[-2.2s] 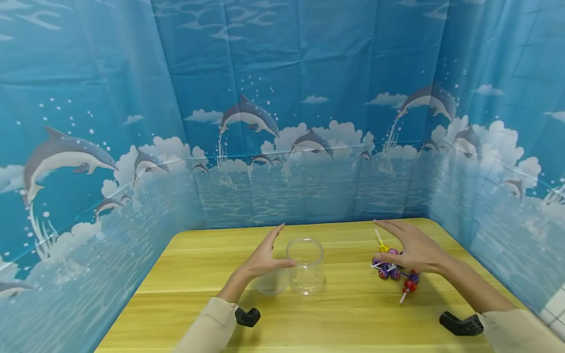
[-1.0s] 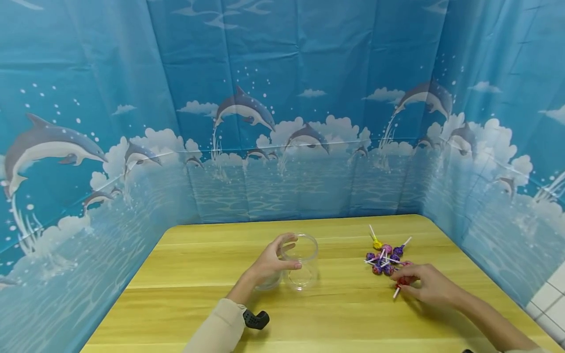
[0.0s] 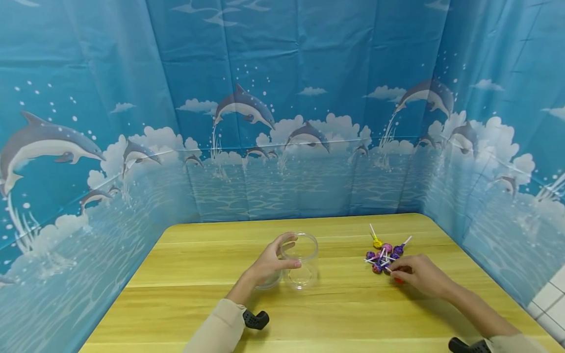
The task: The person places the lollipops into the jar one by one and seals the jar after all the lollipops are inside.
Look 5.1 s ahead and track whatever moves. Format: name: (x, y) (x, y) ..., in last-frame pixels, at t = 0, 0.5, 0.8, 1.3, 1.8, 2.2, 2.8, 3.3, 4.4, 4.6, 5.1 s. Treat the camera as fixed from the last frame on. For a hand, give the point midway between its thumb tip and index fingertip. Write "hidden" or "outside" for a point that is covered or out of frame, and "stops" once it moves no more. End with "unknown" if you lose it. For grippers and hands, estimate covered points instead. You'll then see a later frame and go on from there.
red lollipop: (398, 279) (390, 272) (379, 267) (371, 255) (367, 246) (361, 240) (350, 235) (338, 226) (304, 228) (298, 231) (289, 240)
right hand: (398, 275) (398, 265) (390, 259) (381, 248) (377, 239) (372, 233) (361, 228) (348, 219) (313, 220) (307, 224) (297, 235)

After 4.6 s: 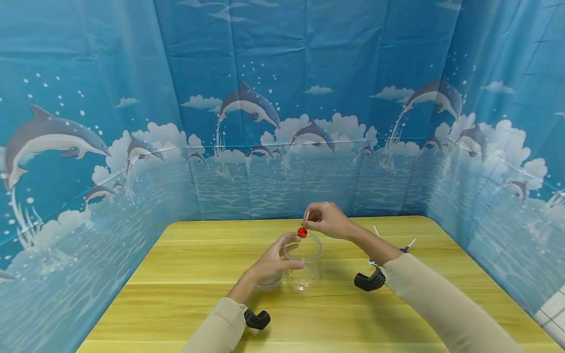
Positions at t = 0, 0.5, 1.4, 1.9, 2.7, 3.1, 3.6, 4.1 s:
red lollipop: (302, 231) (293, 241) (288, 254) (296, 274) stops
right hand: (311, 224) (300, 235) (295, 246) (294, 245) (304, 239) (312, 237) (327, 236) (339, 240)

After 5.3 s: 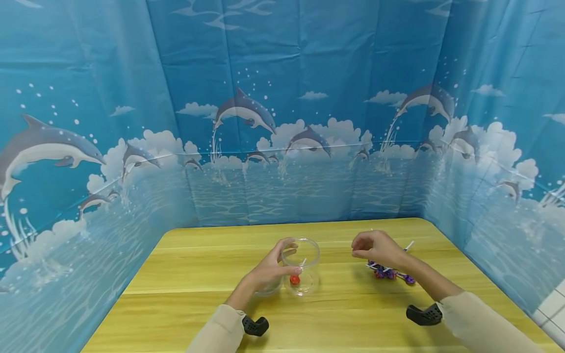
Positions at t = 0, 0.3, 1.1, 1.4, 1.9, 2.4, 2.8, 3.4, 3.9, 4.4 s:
pink lollipop: hidden hidden hidden hidden hidden hidden hidden hidden (408, 268) (397, 263)
right hand: (361, 252) (365, 253) (380, 258) (386, 258) (395, 259) (399, 262) (398, 264) (396, 261) (399, 252) (397, 247)

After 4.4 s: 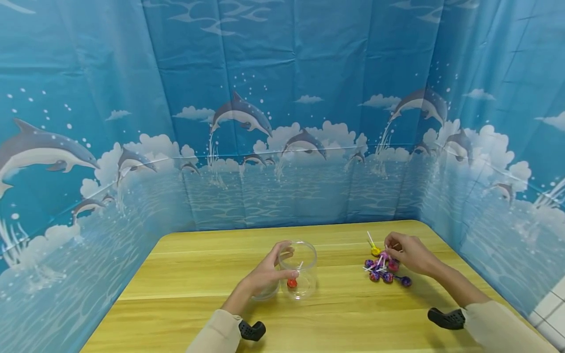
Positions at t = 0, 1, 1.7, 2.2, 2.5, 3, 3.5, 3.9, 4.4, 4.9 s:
pink lollipop: (393, 265) (379, 256) (365, 250) (357, 249) (353, 248) (344, 243) (330, 237) (313, 237) (291, 249) (286, 259)
right hand: (394, 250) (387, 241) (375, 236) (366, 235) (363, 234) (353, 228) (339, 221) (321, 224) (300, 235) (294, 246)

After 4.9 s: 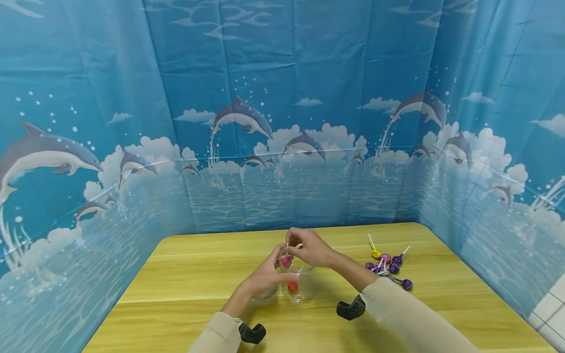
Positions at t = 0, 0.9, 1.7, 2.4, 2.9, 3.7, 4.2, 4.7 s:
pink lollipop: (286, 261) (290, 281) hidden hidden hidden hidden hidden hidden
right hand: (294, 247) (290, 252) (310, 242) (335, 239) (348, 241) (367, 244) (380, 250) (393, 261)

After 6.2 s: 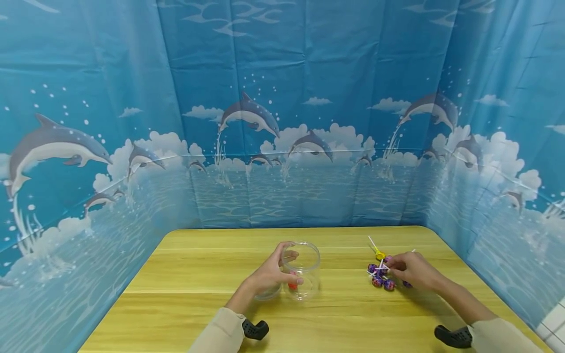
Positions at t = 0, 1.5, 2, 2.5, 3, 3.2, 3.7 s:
purple lollipop: (407, 283) (378, 264) (369, 253) (362, 253) (349, 247) (344, 247) (333, 243)
right hand: (396, 272) (391, 254) (387, 251) (380, 246) (368, 242) (363, 241) (352, 236)

